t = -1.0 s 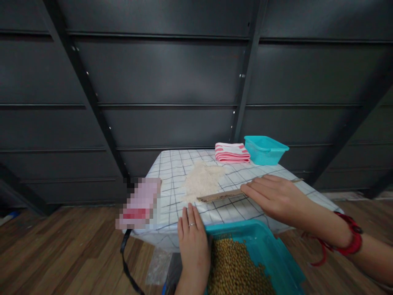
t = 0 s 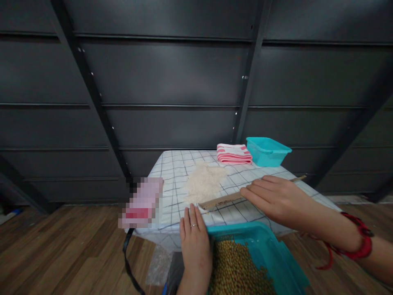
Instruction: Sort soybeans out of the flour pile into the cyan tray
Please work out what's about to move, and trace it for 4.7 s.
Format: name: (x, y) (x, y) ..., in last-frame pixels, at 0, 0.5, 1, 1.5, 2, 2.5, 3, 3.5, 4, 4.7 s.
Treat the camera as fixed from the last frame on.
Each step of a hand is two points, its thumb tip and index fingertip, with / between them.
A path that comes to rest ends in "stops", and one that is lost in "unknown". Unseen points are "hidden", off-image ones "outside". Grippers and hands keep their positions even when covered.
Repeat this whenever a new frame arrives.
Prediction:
brown cardboard strip: (239, 197) (255, 208) (259, 210) (262, 212) (251, 197) (240, 196) (233, 194) (242, 210) (236, 186) (233, 181)
left hand: (197, 227)/(196, 208) (200, 230)/(197, 207) (200, 231)/(197, 207) (201, 230)/(197, 207) (198, 228)/(196, 207) (197, 227)/(193, 207) (198, 227)/(192, 209) (197, 229)/(188, 210) stops
right hand: (254, 193)/(245, 195) (278, 202)/(267, 210) (283, 207)/(275, 216) (289, 209)/(280, 220) (274, 198)/(260, 202) (260, 198)/(249, 202) (249, 193)/(239, 195) (264, 208)/(255, 218) (253, 182)/(241, 183) (248, 175)/(238, 180)

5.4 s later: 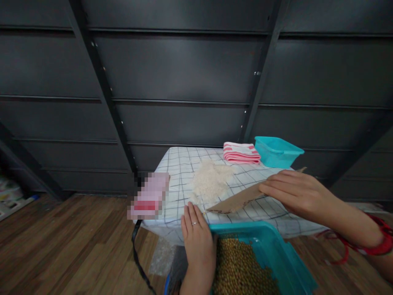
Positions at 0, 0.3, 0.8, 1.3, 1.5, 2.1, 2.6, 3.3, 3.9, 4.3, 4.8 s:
brown cardboard strip: (252, 193) (249, 193) (258, 189) (259, 198) (263, 201) (262, 198) (238, 181) (227, 162) (231, 171) (223, 169) (225, 158)
right hand: (273, 187)/(258, 191) (270, 189)/(255, 192) (287, 184)/(270, 186) (284, 193)/(269, 197) (291, 197)/(275, 201) (295, 195)/(275, 199) (250, 179)/(240, 179) (235, 159)/(230, 161) (241, 169)/(234, 171) (232, 164)/(226, 166) (230, 156)/(225, 157)

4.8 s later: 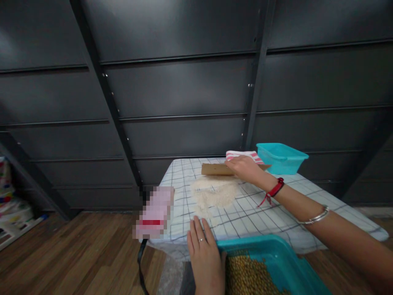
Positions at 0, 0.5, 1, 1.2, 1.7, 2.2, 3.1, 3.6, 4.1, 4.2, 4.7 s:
brown cardboard strip: (227, 170) (239, 175) (235, 164) (227, 168) (223, 164) (223, 172) (229, 166) (229, 170) (231, 167) (230, 168) (235, 179)
right hand: (233, 167)/(228, 168) (246, 171)/(237, 171) (238, 159)/(234, 158) (229, 162)/(227, 163) (224, 158)/(223, 160) (225, 163)/(222, 164) (229, 159)/(226, 159) (232, 161)/(229, 162) (232, 159)/(228, 160) (230, 158)/(227, 159) (241, 176)/(235, 176)

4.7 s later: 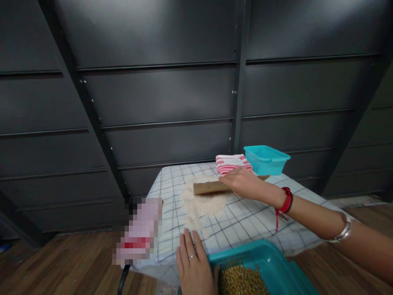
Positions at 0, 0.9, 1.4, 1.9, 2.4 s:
brown cardboard strip: (223, 186) (229, 189) (233, 194) (221, 185) (212, 180)
right hand: (229, 183)/(224, 183) (232, 180)/(226, 183) (239, 185)/(232, 187) (227, 179)/(221, 180) (216, 175)/(211, 177)

